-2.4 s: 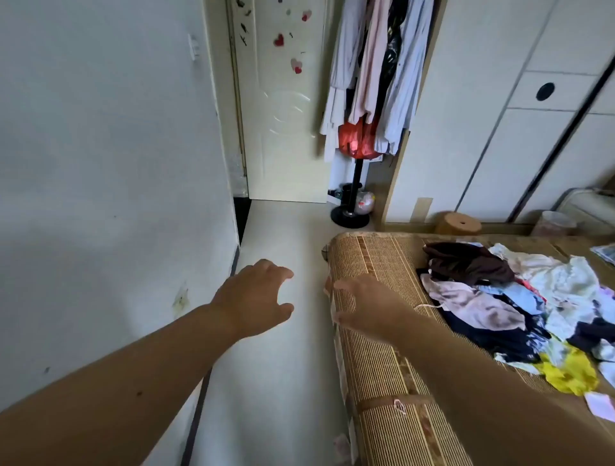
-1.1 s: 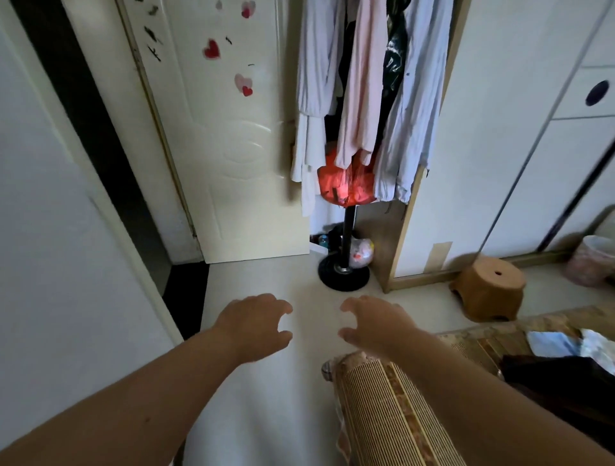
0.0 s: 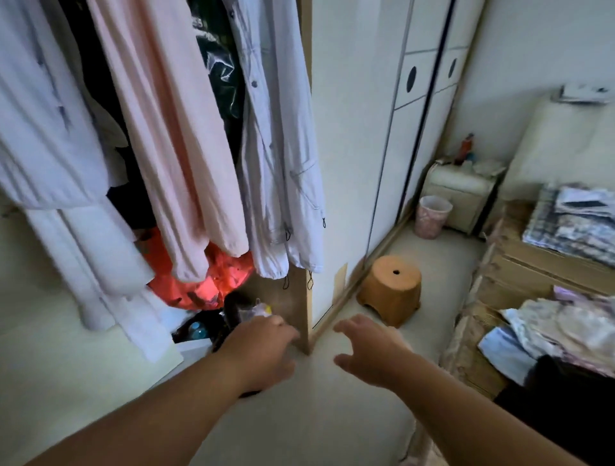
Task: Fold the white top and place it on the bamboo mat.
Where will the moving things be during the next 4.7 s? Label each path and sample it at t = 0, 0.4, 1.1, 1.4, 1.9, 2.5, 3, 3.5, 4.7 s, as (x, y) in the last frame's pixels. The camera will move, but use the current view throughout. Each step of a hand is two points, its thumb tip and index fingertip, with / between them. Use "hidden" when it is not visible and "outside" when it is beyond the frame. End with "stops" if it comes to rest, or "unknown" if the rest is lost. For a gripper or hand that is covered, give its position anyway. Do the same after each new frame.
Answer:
left hand: (293, 360)/(298, 339) (395, 253)/(397, 246) (457, 201)/(469, 200) (494, 193)/(502, 195) (559, 196)/(574, 198) outside outside (601, 283)/(614, 289) (508, 291)/(532, 295)
right hand: (331, 356)/(329, 324) (405, 259)/(409, 247) (472, 211)/(479, 210) (510, 205)/(517, 203) (574, 206)/(584, 204) outside outside (601, 287)/(612, 289) (504, 286)/(525, 294)

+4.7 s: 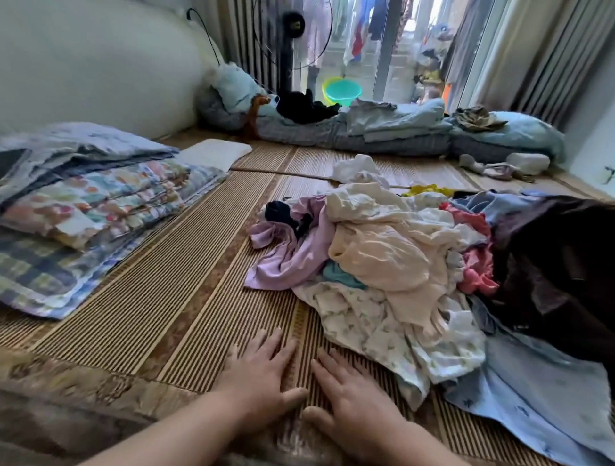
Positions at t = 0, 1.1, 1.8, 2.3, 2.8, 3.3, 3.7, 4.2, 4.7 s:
white dotted top: (389, 209) (389, 209) (389, 209) (389, 209) (389, 209) (389, 209) (391, 213) (395, 235) (425, 260)
pink top with navy collar: (293, 245) (293, 245) (293, 245) (293, 245) (293, 245) (293, 245) (293, 245) (293, 245) (321, 323)
left hand: (307, 387)/(294, 333) (300, 382)/(296, 329) (298, 370)/(304, 347) (299, 362)/(305, 321) (298, 365)/(304, 324) (292, 309)/(294, 267) (281, 290)/(282, 257) (283, 298)/(285, 267) (294, 315)/(288, 266)
right hand: (302, 399)/(308, 348) (297, 396)/(303, 349) (295, 365)/(292, 359) (292, 376)/(292, 337) (289, 377)/(289, 337) (335, 248)/(338, 227) (318, 237)/(337, 201) (357, 278)/(354, 265) (410, 319)/(399, 309)

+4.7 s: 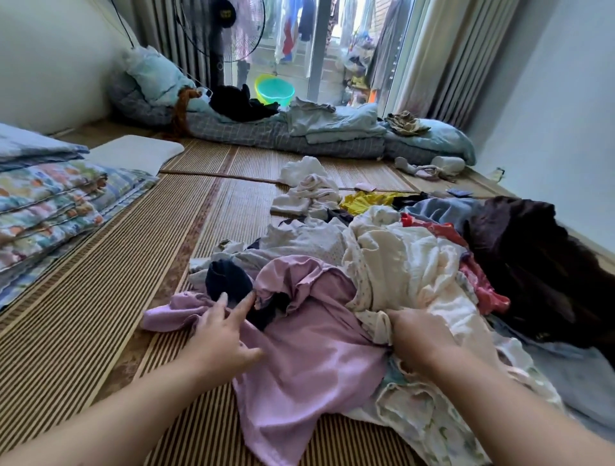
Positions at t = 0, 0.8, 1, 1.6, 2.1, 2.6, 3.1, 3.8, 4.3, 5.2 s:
white dotted top: (389, 264) (437, 269) (443, 269) (450, 226) (307, 287) (178, 371) (282, 290) (258, 320) (224, 323) (203, 375)
pink top with navy collar: (293, 346) (392, 352) (400, 352) (433, 388) stops
left hand: (266, 346)/(252, 287) (392, 336)/(360, 291) (397, 334)/(366, 292) (438, 278)/(412, 222) (268, 190)/(275, 219) (194, 208)/(220, 245) (207, 225)/(212, 226) (179, 246)/(207, 194) (222, 94)/(236, 111) (39, 281)/(67, 286)
right hand: (390, 331)/(376, 321) (454, 321)/(436, 315) (465, 321)/(447, 309) (491, 200)/(476, 191) (372, 84)/(365, 132) (114, 305)/(176, 257) (242, 182)/(218, 184) (253, 182)/(252, 171) (277, 346)/(279, 330) (264, 261)/(277, 264)

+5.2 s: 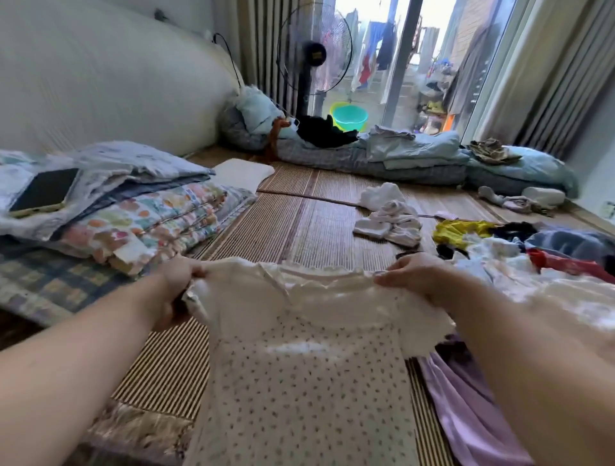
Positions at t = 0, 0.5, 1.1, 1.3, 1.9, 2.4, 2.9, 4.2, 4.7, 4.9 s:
white dotted top: (307, 370) (285, 376) (279, 375) (281, 377) (284, 376) (292, 358) (293, 341) (315, 343) (316, 338) (323, 324)
left hand: (208, 275)/(222, 281) (201, 286)/(199, 289) (202, 314)/(201, 304) (198, 308)/(198, 304) (232, 289)/(229, 290) (250, 269)/(248, 271) (234, 313)/(233, 313) (303, 389)/(317, 372) (281, 388)/(289, 371) (288, 308)/(294, 318)
right hand: (370, 280)/(379, 283) (339, 300)/(362, 313) (348, 317)/(360, 318) (349, 309)/(355, 303) (339, 299)/(337, 292) (335, 282)/(335, 283) (357, 323)/(352, 317) (320, 407)/(317, 369) (351, 368)/(350, 375) (356, 299)/(355, 302)

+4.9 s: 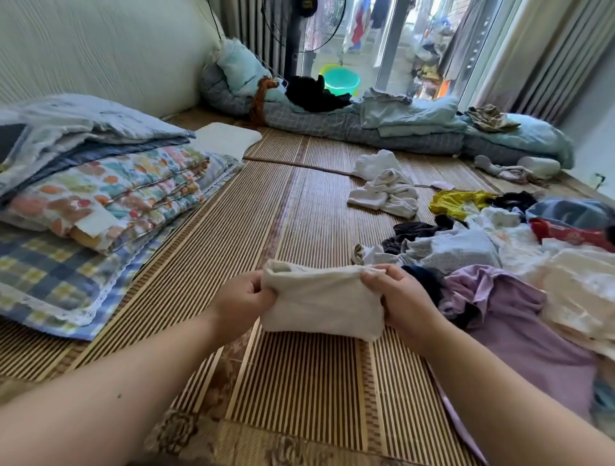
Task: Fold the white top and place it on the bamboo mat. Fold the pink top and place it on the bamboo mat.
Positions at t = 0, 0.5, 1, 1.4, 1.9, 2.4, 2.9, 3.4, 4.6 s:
white dotted top: (322, 300) (321, 288) (259, 240) (226, 216) stops
pink top with navy collar: (509, 336) (509, 336) (509, 336) (509, 336) (509, 336) (483, 361) (508, 247) (436, 239) (356, 318)
left hand: (283, 284)/(290, 295) (323, 312)/(327, 274) (266, 261)/(263, 235) (229, 236)/(229, 209) (384, 297)/(383, 255) (499, 261)/(496, 277) (540, 81)/(537, 106) (382, 4)/(384, 33) (322, 174)/(329, 170)
right hand: (359, 273)/(357, 276) (335, 301)/(331, 285) (270, 261)/(266, 243) (254, 232)/(247, 211) (399, 280)/(395, 249) (533, 315)/(543, 279) (594, 159)/(600, 170) (508, 119)/(500, 86) (466, 149)/(469, 171)

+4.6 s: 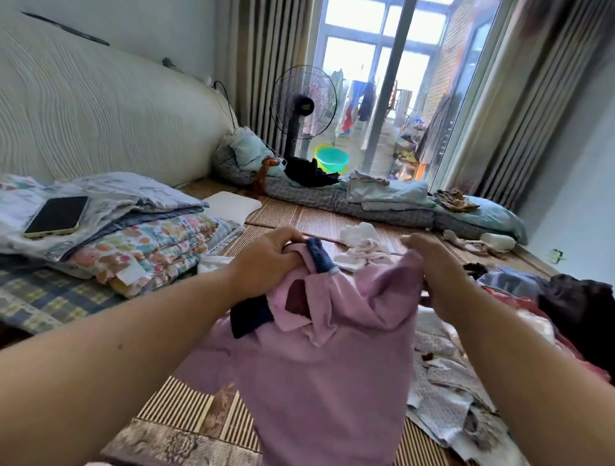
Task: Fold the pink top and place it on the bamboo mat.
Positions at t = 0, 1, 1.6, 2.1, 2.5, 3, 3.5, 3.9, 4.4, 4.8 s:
pink top with navy collar: (327, 356) (313, 308) (289, 372) (281, 401) (277, 420) (263, 415) (265, 421) (270, 420) (264, 423) (267, 424)
left hand: (305, 251)/(309, 249) (287, 197)/(288, 213) (264, 273)/(259, 273) (261, 304)/(264, 302) (221, 355)/(224, 331) (185, 326)/(182, 329) (182, 328)/(176, 319) (320, 393)/(328, 353) (313, 410)/(324, 369) (270, 355)/(275, 325)
right hand: (391, 241)/(394, 254) (425, 183)/(416, 183) (359, 274)/(357, 277) (322, 311)/(326, 317) (325, 349)/(343, 363) (344, 344)/(355, 365) (355, 368)/(353, 365) (348, 366)/(343, 362) (365, 363)/(380, 345) (376, 378)/(372, 366)

